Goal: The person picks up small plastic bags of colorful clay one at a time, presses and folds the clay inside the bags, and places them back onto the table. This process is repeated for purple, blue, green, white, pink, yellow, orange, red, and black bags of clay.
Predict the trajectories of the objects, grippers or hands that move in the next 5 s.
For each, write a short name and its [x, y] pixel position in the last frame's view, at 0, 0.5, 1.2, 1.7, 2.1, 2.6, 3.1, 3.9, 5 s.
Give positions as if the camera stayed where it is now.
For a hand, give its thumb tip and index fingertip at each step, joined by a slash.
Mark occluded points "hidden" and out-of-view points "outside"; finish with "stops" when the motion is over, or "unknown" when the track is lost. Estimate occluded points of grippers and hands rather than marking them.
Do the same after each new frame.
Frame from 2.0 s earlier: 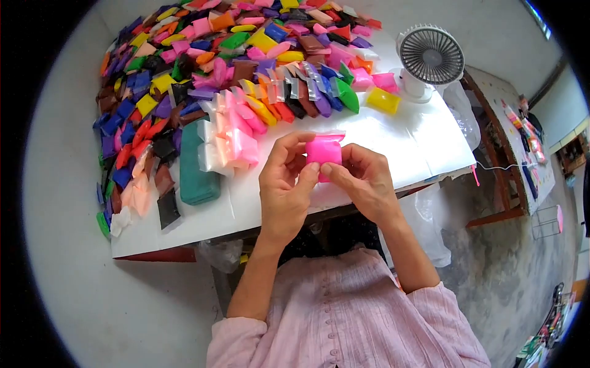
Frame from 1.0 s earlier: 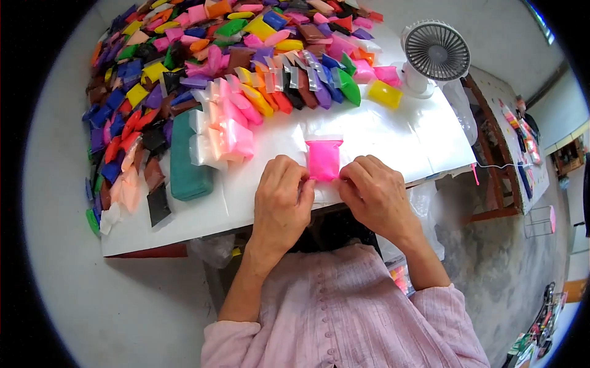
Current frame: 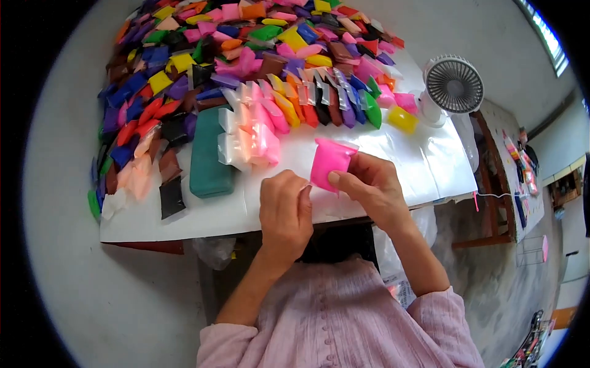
bright pink clay bag: [331, 165] [283, 139] stops
yellow clay bag: [159, 82] [159, 82] [159, 82] [159, 82] [159, 82] [159, 82] [153, 70] [367, 173] [400, 208]
left hand: [304, 188]/[302, 178] [278, 189]/[276, 180] [279, 186]/[277, 172] [282, 189]/[284, 174] [152, 165]/[158, 160] [160, 90]/[160, 73] [162, 76]/[149, 56] [368, 205]/[343, 145] [392, 214]/[396, 198]
right hand: [329, 173]/[332, 170] [292, 160]/[300, 145] [290, 159]/[298, 151] [319, 175]/[327, 165] [327, 180]/[332, 172] [329, 179]/[333, 171] [328, 178]/[333, 170] [369, 185]/[366, 178] [410, 208]/[409, 193]

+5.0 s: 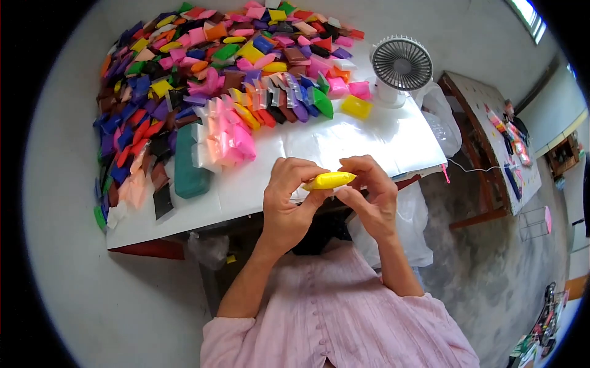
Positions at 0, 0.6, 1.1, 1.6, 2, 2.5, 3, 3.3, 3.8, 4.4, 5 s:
yellow clay bag: [330, 180] [315, 160] [304, 163] [292, 157] [301, 150] [294, 153] [292, 157] [294, 155] [291, 141] [253, 132] [255, 134]
left hand: [328, 188]/[326, 172] [282, 180]/[279, 148] [299, 173]/[300, 165] [286, 166]/[289, 158] [284, 168]/[285, 159] [285, 170]/[282, 168] [285, 173]/[282, 171] [282, 175]/[282, 172] [264, 162]/[260, 152] [249, 164]/[248, 157] [249, 169]/[251, 162]
right hand: [343, 180]/[342, 168] [324, 158]/[322, 155] [296, 157]/[302, 156] [296, 153]/[301, 153] [300, 141]/[301, 149] [311, 140]/[323, 151] [307, 170]/[319, 170] [307, 174]/[318, 176] [287, 148]/[291, 151] [263, 157]/[262, 127] [280, 155]/[278, 133]

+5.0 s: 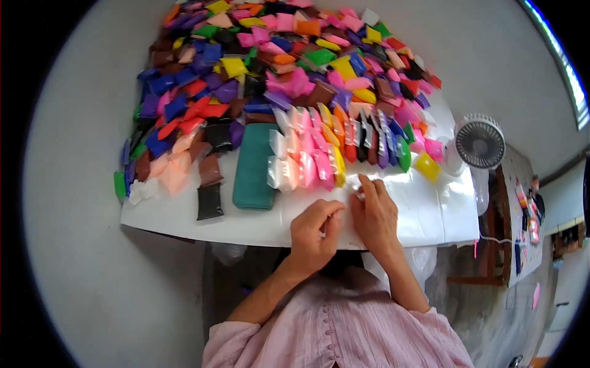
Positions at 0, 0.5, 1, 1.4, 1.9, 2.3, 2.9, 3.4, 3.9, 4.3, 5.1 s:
orange clay bag: [284, 60] [284, 60] [284, 60] [284, 60] [284, 56] [342, 98] [391, 211] [390, 220] [390, 221] [383, 208] [382, 217]
left hand: [335, 212]/[340, 206] [202, 144]/[209, 138] [189, 81]/[193, 79] [248, 51]/[251, 44] [285, 60]/[282, 53] [325, 100]/[330, 89] [385, 217]/[384, 209] [382, 225]/[381, 214] [383, 231]/[382, 218] [373, 212]/[373, 205] [372, 203]/[373, 212]
right hand: [356, 198]/[362, 176] [360, 208]/[363, 193] [361, 209]/[364, 196] [361, 210]/[364, 198] [360, 208]/[364, 199] [366, 207]/[368, 200] [389, 219]/[393, 215] [395, 217]/[397, 218] [398, 210]/[401, 219] [392, 208]/[387, 221] [382, 226]/[390, 207]

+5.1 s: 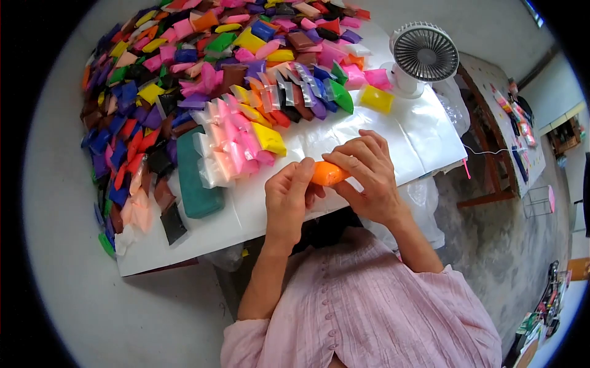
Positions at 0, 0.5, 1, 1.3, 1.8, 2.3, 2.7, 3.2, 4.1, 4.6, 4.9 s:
orange clay bag: [327, 173] [330, 172] [328, 176] [329, 176] [326, 178] [320, 179] [326, 170] [329, 172] [328, 177] [326, 174] [338, 162]
left hand: [307, 163]/[316, 170] [319, 179]/[316, 169] [318, 182]/[316, 174] [322, 179]/[319, 173] [318, 177]/[315, 171] [308, 171]/[311, 174] [314, 180]/[314, 171] [325, 186]/[318, 169] [323, 201]/[319, 194] [319, 198]/[319, 197] [315, 195]/[311, 190]
right hand: [334, 181]/[330, 159] [328, 183]/[331, 171] [329, 180]/[329, 176] [329, 175]/[335, 175] [328, 173]/[336, 177] [323, 175]/[331, 178] [326, 185]/[329, 169] [339, 182]/[335, 165] [346, 195]/[351, 187] [347, 192]/[350, 189] [355, 181]/[358, 179]

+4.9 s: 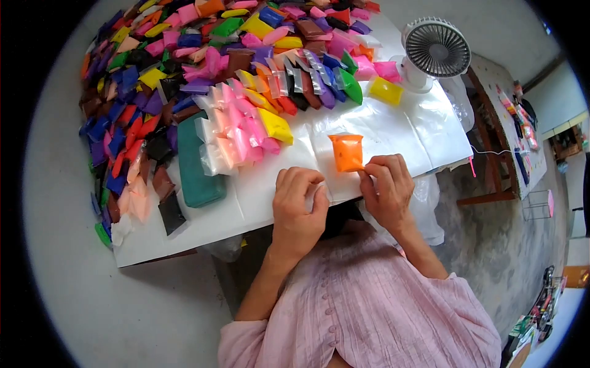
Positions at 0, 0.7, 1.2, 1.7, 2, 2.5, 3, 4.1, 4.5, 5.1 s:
orange clay bag: [348, 153] [330, 156] [301, 119] [287, 119] stops
red clay bag: [134, 131] [134, 131] [134, 131] [134, 131] [134, 131] [134, 131] [125, 139] [323, 158] [318, 160] [314, 165]
left hand: [323, 186]/[318, 181] [331, 175]/[315, 150] [302, 180]/[297, 162] [304, 181]/[304, 171] [303, 182]/[305, 172] [280, 206]/[283, 191] [133, 136]/[128, 130] [327, 176]/[323, 159] [319, 176]/[316, 159] [311, 172]/[312, 163]
right hand: [363, 174]/[368, 171] [329, 173]/[342, 141] [304, 140]/[305, 106] [295, 140]/[294, 107] [298, 140]/[301, 112] [328, 143]/[328, 131] [335, 151]/[336, 139] [322, 148]/[325, 151] [324, 159]/[337, 159] [316, 157]/[328, 158]

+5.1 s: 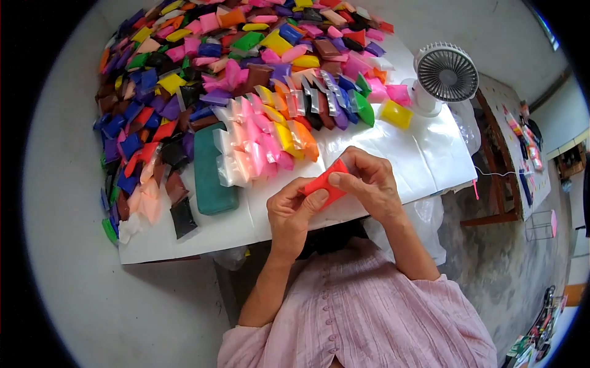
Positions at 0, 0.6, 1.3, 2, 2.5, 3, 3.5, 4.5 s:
red clay bag: [326, 184] [319, 175] [335, 170] [331, 173] [328, 175] [339, 165] [342, 170] [327, 185]
left hand: [324, 190]/[325, 182] [313, 187]/[311, 173] [335, 191]/[331, 180] [322, 178]/[325, 177] [313, 171]/[319, 171] [334, 173]/[326, 165] [337, 168]/[331, 171] [329, 182]/[327, 181]
right hand: [329, 176]/[340, 178] [338, 173]/[344, 186] [350, 169]/[346, 172] [344, 175]/[339, 180] [337, 185]/[338, 188] [338, 189]/[336, 179] [333, 201]/[330, 178] [334, 191]/[345, 194]

